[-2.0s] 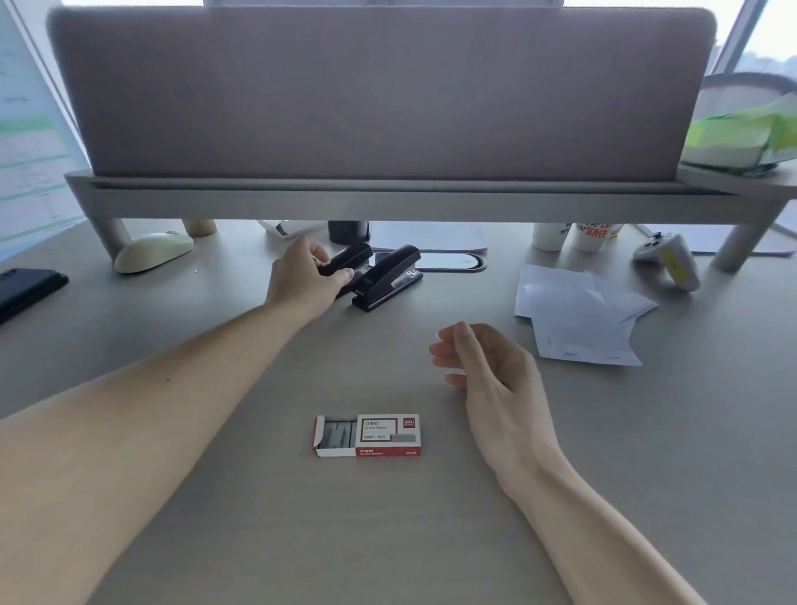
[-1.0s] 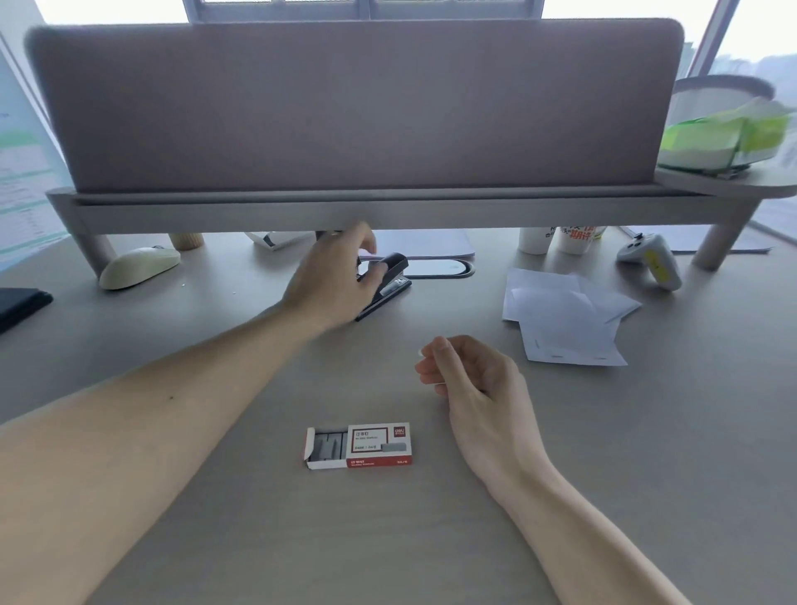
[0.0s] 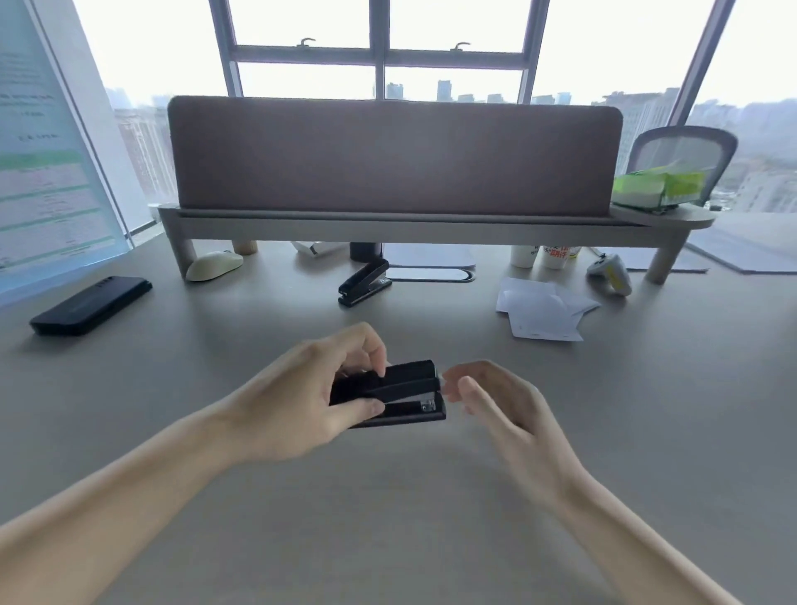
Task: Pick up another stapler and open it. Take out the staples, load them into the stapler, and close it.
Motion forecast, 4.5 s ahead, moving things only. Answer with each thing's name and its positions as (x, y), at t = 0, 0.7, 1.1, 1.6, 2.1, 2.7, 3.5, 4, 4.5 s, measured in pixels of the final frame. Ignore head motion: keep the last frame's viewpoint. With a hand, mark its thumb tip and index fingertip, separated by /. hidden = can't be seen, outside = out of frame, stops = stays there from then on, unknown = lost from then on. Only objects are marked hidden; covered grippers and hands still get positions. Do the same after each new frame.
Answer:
black stapler: (386, 394) (414, 429) (391, 442) (384, 447) stops
left hand: (385, 404)/(373, 374) (459, 440)/(461, 405) (413, 399)/(412, 372) (339, 382)/(333, 355) (270, 403)/(279, 372) (274, 441)/(255, 431) (378, 354)/(388, 359) (390, 372)/(373, 369) (392, 361)/(380, 360)
right hand: (461, 379)/(442, 388) (438, 458)/(450, 402) (428, 461)/(442, 402) (428, 459)/(439, 402) (430, 461)/(438, 405) (433, 463)/(438, 412) (434, 349)/(428, 353) (416, 378)/(415, 367) (415, 376)/(415, 368)

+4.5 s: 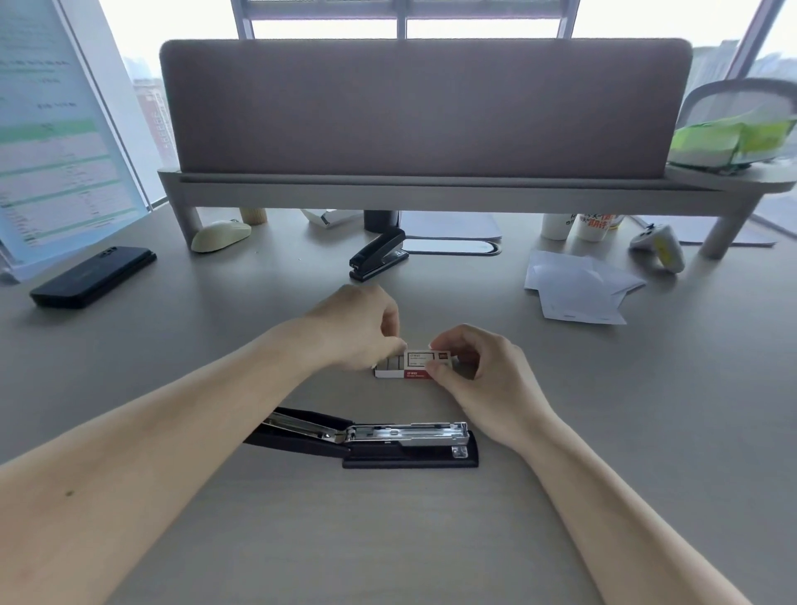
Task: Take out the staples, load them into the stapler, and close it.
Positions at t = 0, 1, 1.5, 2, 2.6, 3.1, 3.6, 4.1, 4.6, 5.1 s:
black stapler: (390, 444) (390, 444) (390, 444) (390, 444) (418, 448) (417, 451) (417, 450) (415, 447) (414, 440) (415, 437)
strip of staples: (396, 354) (433, 345) (431, 354) (436, 392) (434, 429) (433, 432) (431, 432) (430, 431) (442, 431) (453, 431)
left hand: (406, 343)/(392, 343) (435, 356)/(431, 345) (426, 357)/(432, 351) (426, 400)/(430, 396) (427, 434)/(432, 431) (429, 435)/(431, 433) (424, 446)/(425, 431) (420, 448)/(418, 446) (433, 445)/(439, 438) (444, 449)/(454, 436)
right hand: (431, 362)/(432, 352) (437, 345)/(444, 336) (437, 353)/(439, 340) (452, 378)/(450, 377) (455, 448)/(455, 423) stops

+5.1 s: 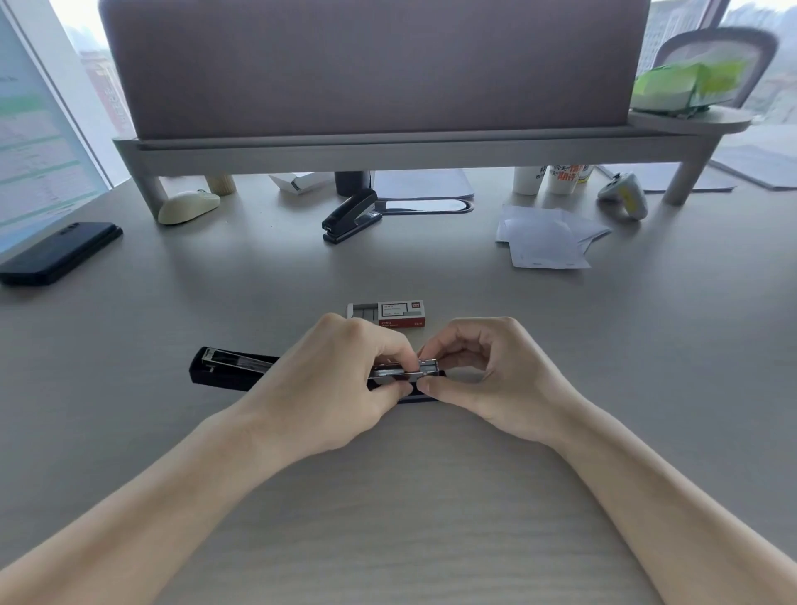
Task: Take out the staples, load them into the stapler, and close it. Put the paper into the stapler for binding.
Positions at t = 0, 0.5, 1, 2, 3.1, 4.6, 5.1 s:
black stapler: (389, 377) (369, 383) (363, 382) (388, 381) (409, 382) (410, 372) (410, 372)
white paper sheet: (547, 246) (547, 246) (547, 246) (547, 246) (547, 246) (531, 233) (529, 283)
left hand: (414, 382)/(423, 370) (303, 403)/(308, 366) (319, 352)/(330, 310) (431, 303)/(396, 352) (437, 303)/(392, 348) (442, 276)/(388, 332) (522, 222)/(519, 250)
right hand: (425, 386)/(425, 366) (421, 385)/(425, 368) (422, 387)/(425, 371) (420, 387)/(423, 306) (545, 249)/(526, 269) (594, 223)/(593, 221) (562, 228)/(573, 204)

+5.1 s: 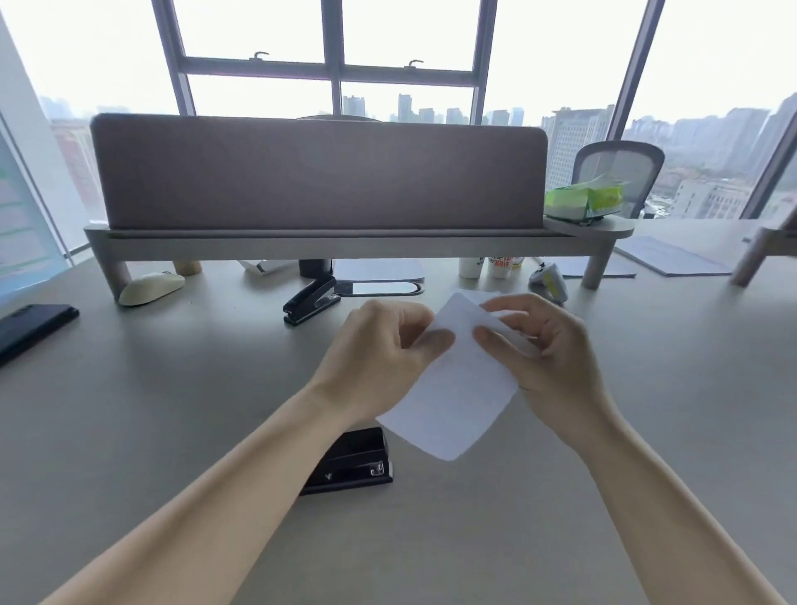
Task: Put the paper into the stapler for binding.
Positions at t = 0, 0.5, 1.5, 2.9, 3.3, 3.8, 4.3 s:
white paper sheet: (453, 378) (447, 420) (432, 509) (427, 518) stops
left hand: (445, 327)/(445, 349) (382, 369)/(397, 397) (397, 372)/(397, 383) (387, 377)/(399, 390) (393, 384)/(399, 392) (401, 385)/(402, 385) (402, 387)/(403, 388)
right hand: (479, 330)/(484, 313) (463, 381)/(465, 402) (462, 452)/(476, 478) (458, 455)/(466, 486) (458, 455)/(478, 485) stops

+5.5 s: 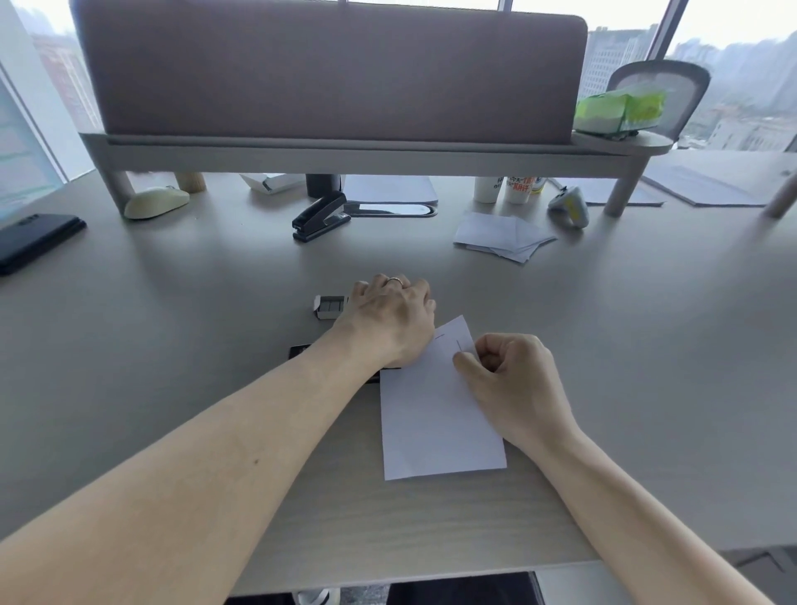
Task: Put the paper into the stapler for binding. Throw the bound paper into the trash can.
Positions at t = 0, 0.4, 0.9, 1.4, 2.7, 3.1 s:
black stapler: (372, 375) (364, 373) (344, 361) (342, 346) hidden hidden
white paper sheet: (437, 404) (437, 404) (438, 403) (440, 402) (347, 369) (331, 360)
left hand: (423, 293)/(418, 303) (420, 282)/(418, 296) (403, 272)/(410, 277) (371, 366)/(378, 337) (376, 300)/(377, 317) (348, 303)/(349, 311)
right hand: (471, 358)/(496, 385) (470, 359)/(494, 383) (469, 357)/(490, 383) (469, 357)/(484, 381) (372, 293)/(384, 302) (374, 309)/(377, 313)

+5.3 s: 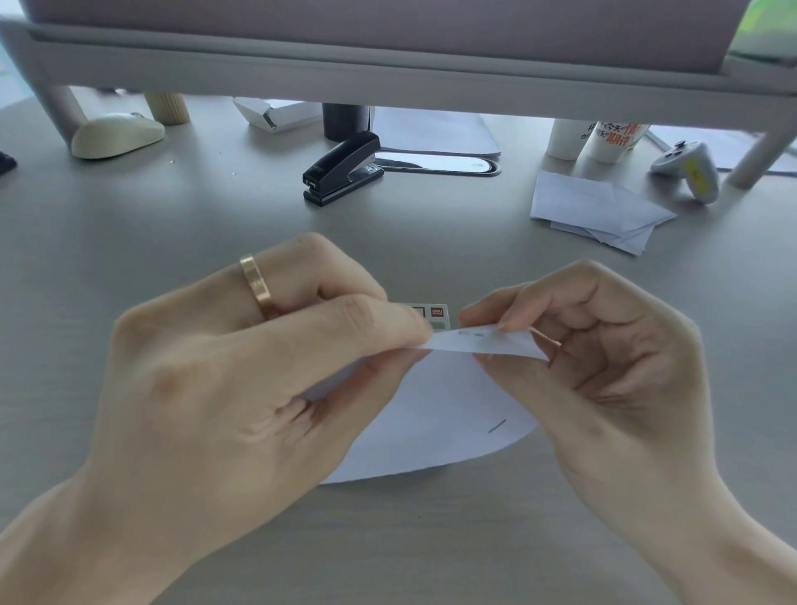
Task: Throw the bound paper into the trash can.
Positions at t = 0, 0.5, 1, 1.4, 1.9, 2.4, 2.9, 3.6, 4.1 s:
white paper sheet: hidden hidden (418, 413) (453, 373) hidden hidden hidden outside outside

